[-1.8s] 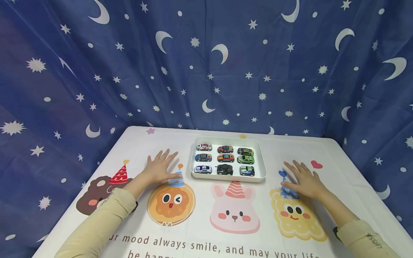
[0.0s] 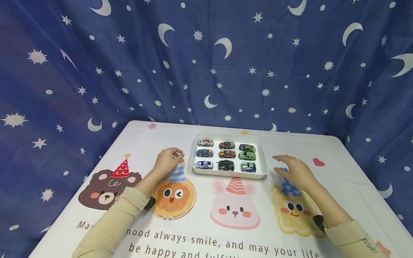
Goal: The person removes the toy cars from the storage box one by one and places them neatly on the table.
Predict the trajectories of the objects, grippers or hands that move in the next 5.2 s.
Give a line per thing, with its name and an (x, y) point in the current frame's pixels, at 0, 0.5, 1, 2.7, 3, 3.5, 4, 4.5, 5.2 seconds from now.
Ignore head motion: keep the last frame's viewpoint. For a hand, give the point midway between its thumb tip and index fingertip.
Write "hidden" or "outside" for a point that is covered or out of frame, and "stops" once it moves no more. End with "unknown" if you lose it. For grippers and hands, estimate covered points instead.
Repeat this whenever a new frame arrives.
white and red toy car: (205, 143) (205, 143) (205, 143) (205, 143) (205, 143) (205, 143) (205, 143) (209, 142) (217, 141)
left hand: (183, 153) (188, 151) (192, 150) (193, 154) stops
right hand: (273, 163) (260, 158) (244, 151) unknown

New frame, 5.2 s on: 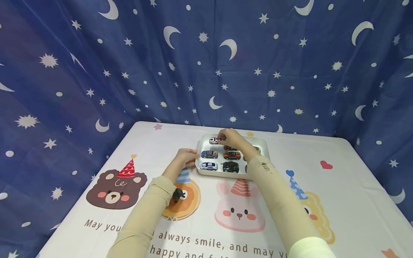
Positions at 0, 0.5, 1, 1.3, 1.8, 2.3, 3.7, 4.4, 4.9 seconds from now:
white and red toy car: (221, 142) (227, 142) (235, 143) (243, 143) (255, 145) (269, 145) (278, 152) stops

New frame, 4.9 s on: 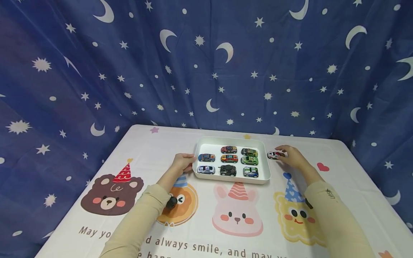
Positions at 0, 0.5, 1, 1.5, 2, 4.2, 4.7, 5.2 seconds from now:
right hand: (275, 153) (271, 149) (264, 143) (251, 145) (238, 147) unknown

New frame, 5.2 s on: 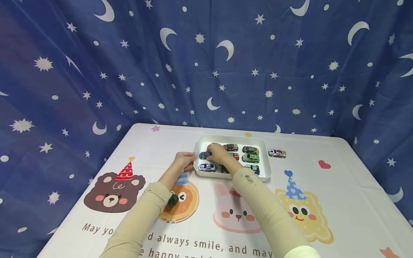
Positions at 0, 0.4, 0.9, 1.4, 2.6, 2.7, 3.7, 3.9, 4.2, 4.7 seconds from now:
blue and orange toy car: (206, 155) (206, 155) (208, 153) (211, 153) (227, 156) (228, 157) (261, 164) (266, 165) (276, 164) (282, 163)
right hand: (205, 155) (207, 156) (208, 155) (210, 154) (225, 157) (227, 158) (259, 165) (266, 165) (274, 165) (280, 163)

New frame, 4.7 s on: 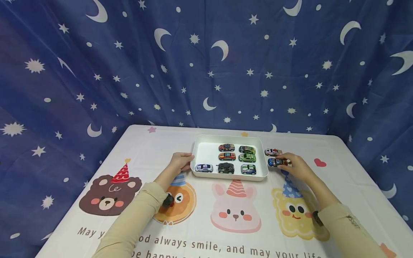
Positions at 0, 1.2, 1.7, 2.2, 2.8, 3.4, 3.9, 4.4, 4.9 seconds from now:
right hand: (276, 162) (275, 161) (274, 161) (275, 159) (272, 153) (259, 153) (248, 156) (234, 158) (223, 160)

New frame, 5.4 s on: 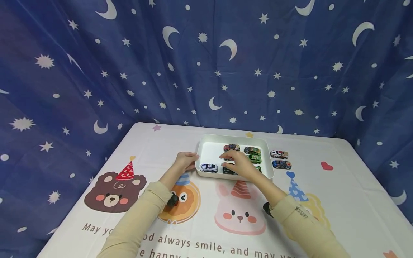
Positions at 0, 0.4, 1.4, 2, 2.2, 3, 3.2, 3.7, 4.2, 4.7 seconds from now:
white and blue toy car: (208, 168) (208, 168) (208, 167) (208, 167) (207, 166) (208, 163) (208, 163) (212, 165) (221, 167) (234, 174)
right hand: (220, 161) (212, 161) (206, 168) (206, 167) (207, 167) (206, 166) (207, 165) (210, 165) (218, 168) (230, 174)

